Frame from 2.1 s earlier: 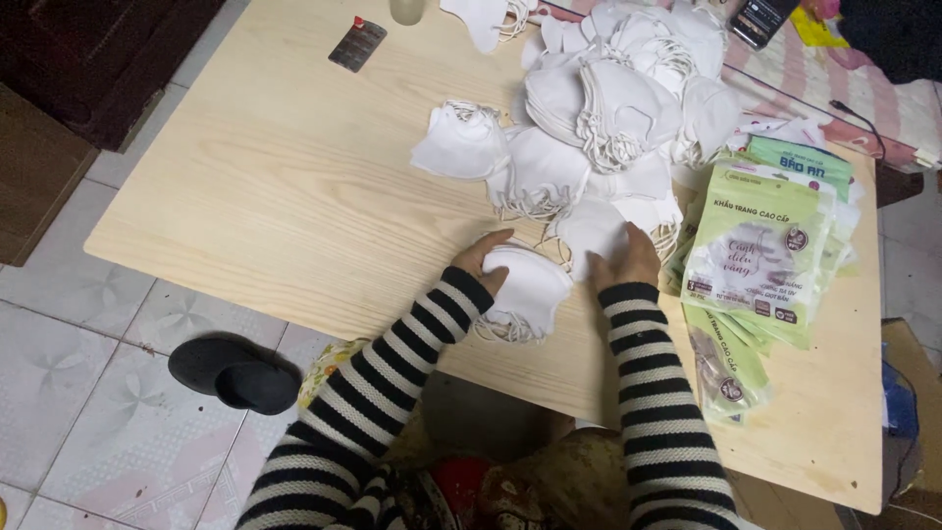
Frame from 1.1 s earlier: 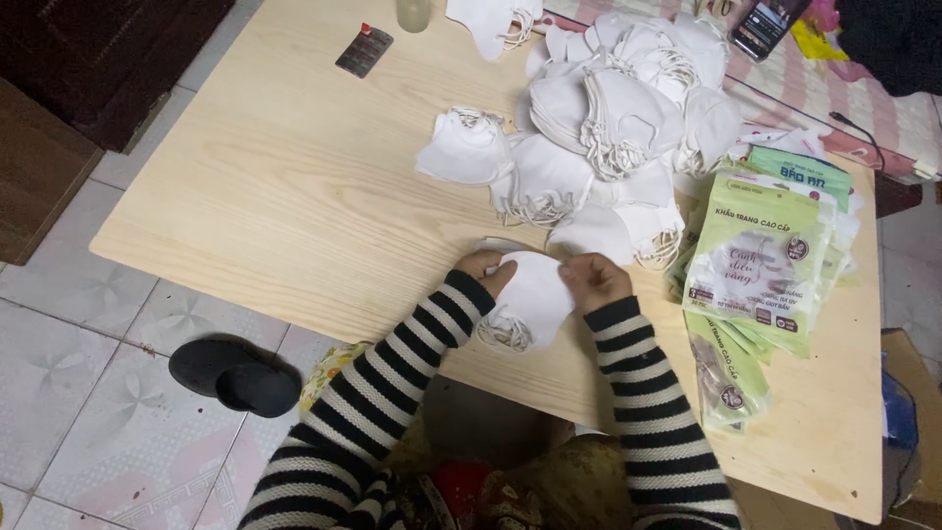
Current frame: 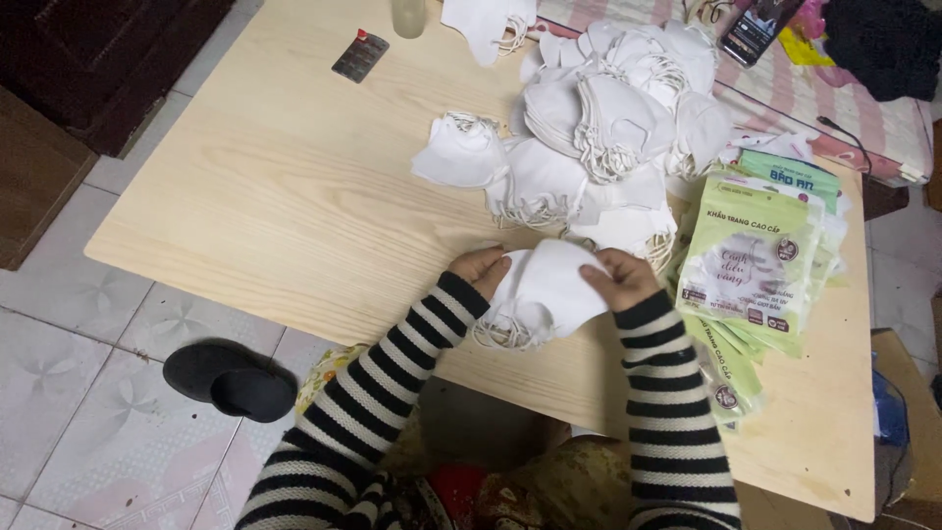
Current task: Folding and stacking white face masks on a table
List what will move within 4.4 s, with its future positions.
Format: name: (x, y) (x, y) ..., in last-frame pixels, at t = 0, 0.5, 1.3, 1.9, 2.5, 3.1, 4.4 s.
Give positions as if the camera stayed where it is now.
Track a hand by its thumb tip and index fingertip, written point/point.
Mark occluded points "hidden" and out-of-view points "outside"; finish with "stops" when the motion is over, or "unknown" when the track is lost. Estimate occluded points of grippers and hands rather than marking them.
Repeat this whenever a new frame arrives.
stack of white face masks: (515, 309) (525, 298) (539, 300) (599, 254) (608, 244) stops
bundle of white face masks: hidden hidden (482, 219) (514, 267) (520, 282) (508, 263) (518, 300)
white face mask: (556, 287) (530, 290) hidden hidden hidden hidden hidden
white face mask: hidden hidden hidden hidden (601, 249) (584, 281) (520, 300)
left hand: (502, 257)/(511, 258) (510, 259)/(515, 251) (437, 211)/(441, 204) (483, 239)/(488, 234) (499, 251)/(505, 250) (484, 239)/(493, 235) (500, 263)/(509, 262)
right hand: (579, 265)/(583, 264) (565, 254)/(569, 249) (539, 307)/(556, 264) (604, 262)/(636, 228) (609, 255)/(624, 247) (613, 271)/(625, 252) (554, 270)/(553, 267)

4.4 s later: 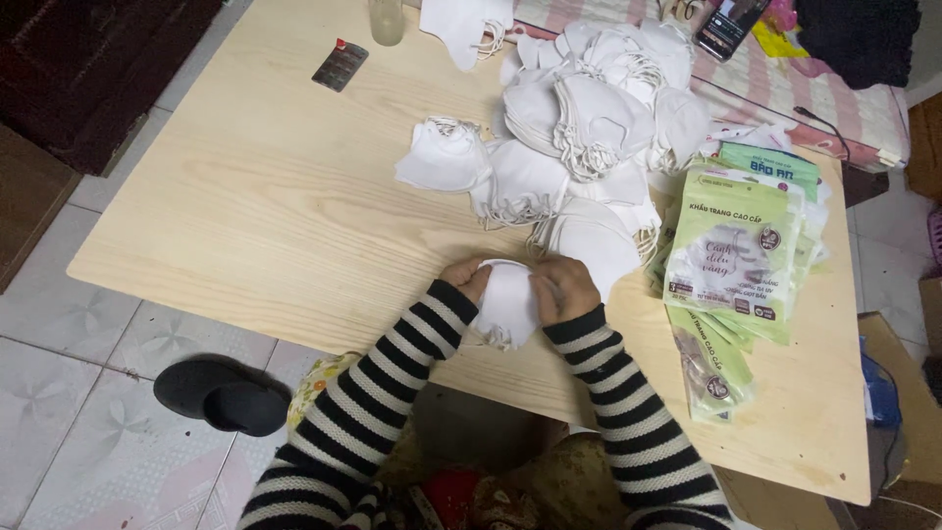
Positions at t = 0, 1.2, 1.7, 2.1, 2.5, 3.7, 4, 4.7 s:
bundle of white face masks: (503, 300) (523, 301) (522, 296) (514, 290) (516, 292) (510, 297) (505, 294) (520, 302)
white face mask: hidden hidden (590, 246) (591, 248) (544, 294) (513, 296) hidden hidden
white face mask: hidden hidden hidden hidden hidden (591, 250) (578, 277) (525, 300)
left hand: (485, 264)/(494, 264) (504, 268)/(508, 265) (500, 271)/(509, 250) (494, 265)/(507, 259) (509, 258)/(508, 253) (490, 260)/(495, 257) (487, 258)/(496, 259) (503, 263)/(509, 266)
right hand: (536, 269)/(535, 266) (574, 255)/(590, 234) (596, 265)/(628, 239) (611, 263)/(618, 246) (570, 272)/(579, 258) (606, 265)/(622, 245) (603, 261)/(612, 251) (575, 264)/(583, 249)

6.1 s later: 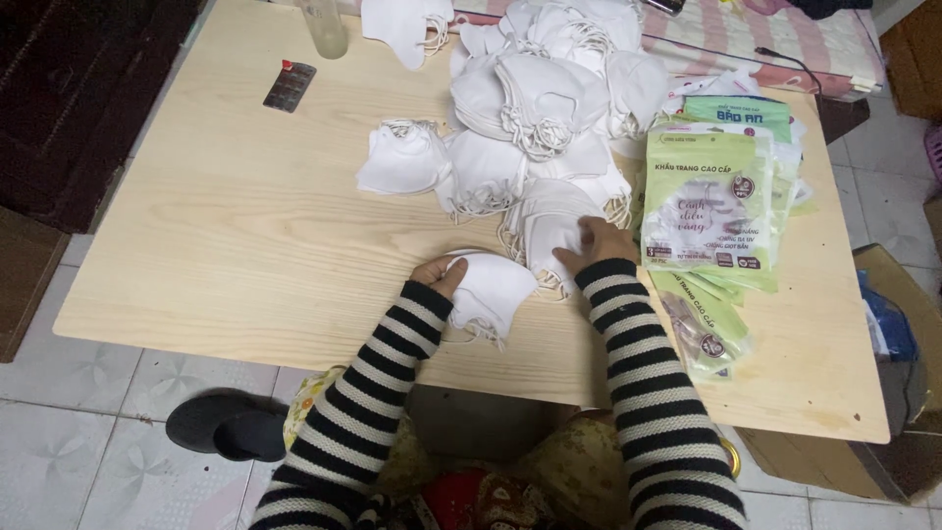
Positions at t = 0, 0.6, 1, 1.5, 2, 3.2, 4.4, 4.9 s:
white face mask: (555, 230) (546, 244) (495, 288) (494, 291) (494, 290) hidden hidden hidden
white face mask: hidden hidden hidden hidden (555, 228) (493, 285) (491, 287) (483, 284)
white face mask: hidden hidden hidden hidden hidden (563, 217) (557, 222) (546, 242)
right hand: (557, 256)/(582, 227) (561, 234)/(569, 231) (510, 275)/(518, 269) (537, 237)/(550, 218) (561, 251)/(589, 209) (522, 251)/(525, 244) (568, 249)/(593, 211) (584, 223)/(588, 220)

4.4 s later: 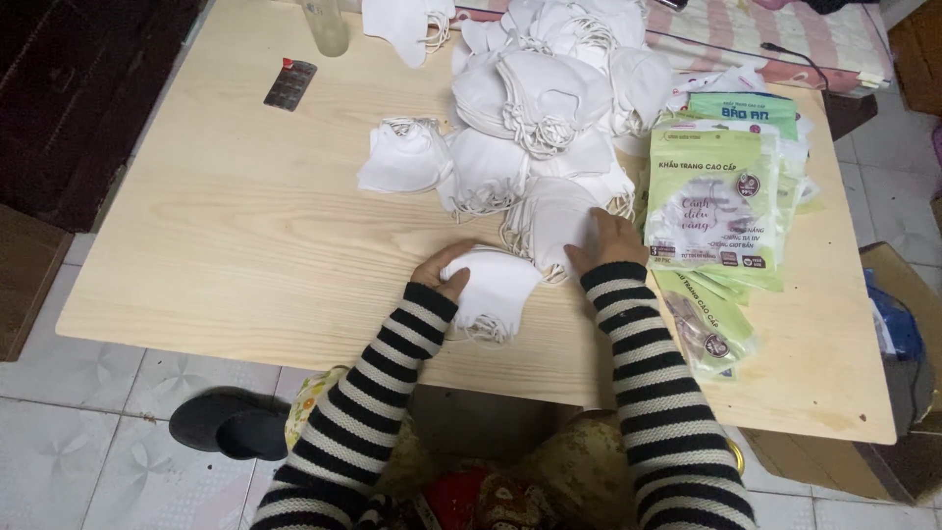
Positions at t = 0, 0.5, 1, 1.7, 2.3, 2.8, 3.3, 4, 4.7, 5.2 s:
white face mask: (559, 222) (548, 243) (496, 296) (495, 291) hidden hidden hidden hidden hidden hidden
white face mask: hidden hidden (564, 220) (560, 223) (527, 267) (495, 291) (495, 288) (496, 290) (496, 289) hidden
white face mask: hidden hidden hidden hidden hidden (560, 216) (560, 216) (558, 221) (554, 222) (530, 263)
left hand: (466, 265)/(474, 244) (462, 261)/(470, 255) (473, 261)/(474, 260) (467, 259)/(471, 258) stops
right hand: (571, 250)/(596, 212) (586, 224)/(591, 221) (512, 266)/(517, 254) (575, 247)/(601, 213) (548, 247)/(553, 239) (526, 255)/(527, 249) (561, 249)/(588, 208) (557, 254)/(600, 200) (584, 232)/(581, 217) (564, 238)/(563, 227)

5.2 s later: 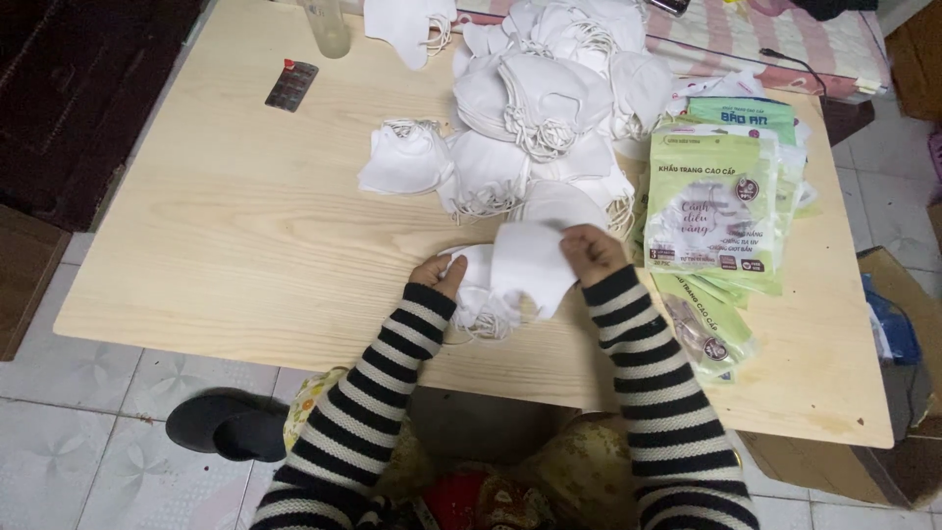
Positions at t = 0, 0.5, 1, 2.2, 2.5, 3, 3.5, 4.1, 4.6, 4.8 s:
bundle of white face masks: (480, 294) (490, 295) (491, 292) stops
white face mask: (531, 265) (493, 294) (495, 288) hidden hidden hidden hidden hidden hidden hidden
white face mask: hidden (564, 219) (556, 221) (504, 285) (504, 286) (499, 281) hidden hidden hidden hidden
white face mask: hidden hidden hidden (562, 215) (559, 220) (565, 233) (504, 276) (500, 281) stops
left hand: (462, 252)/(465, 259) (470, 259)/(468, 260) (467, 268)/(465, 234) (477, 260)/(477, 260) (478, 262)/(477, 263) (465, 255)/(467, 250) (455, 251)/(466, 248) (470, 253)/(478, 252) stops
right hand: (564, 240)/(564, 229) (524, 257)/(523, 250) (564, 248)/(598, 208) (558, 240)/(564, 219) (565, 247)/(598, 206) (595, 218)/(601, 213) (534, 255)/(537, 248) (561, 241)/(594, 200) (583, 220)/(589, 215) (595, 218)/(595, 216)

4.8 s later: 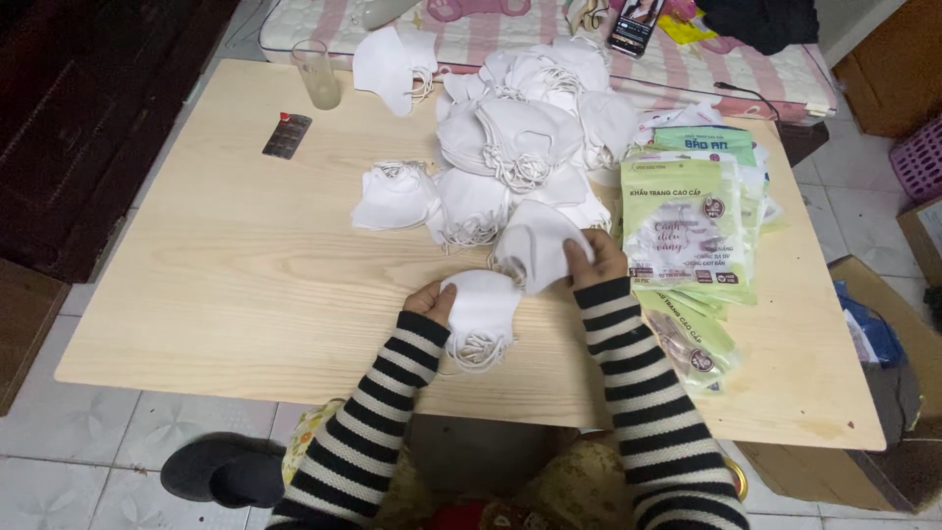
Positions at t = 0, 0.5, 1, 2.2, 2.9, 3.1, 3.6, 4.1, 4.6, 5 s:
white face mask: (540, 246) (486, 310) (489, 309) hidden hidden hidden hidden hidden hidden hidden
white face mask: hidden (538, 242) (538, 242) (486, 306) (487, 309) (487, 308) (487, 308) hidden hidden hidden
white face mask: hidden hidden hidden (535, 238) (529, 245) (528, 244) (534, 248) (496, 299) (488, 309) (487, 312)
right hand: (567, 240)/(568, 238) (502, 293)/(504, 289) (541, 261)/(573, 220) (510, 285)/(515, 278) (545, 263)/(566, 232) (545, 261)/(560, 242) (573, 238)/(576, 235) (524, 275)/(525, 271) (543, 260)/(548, 241) (546, 263)/(567, 237)

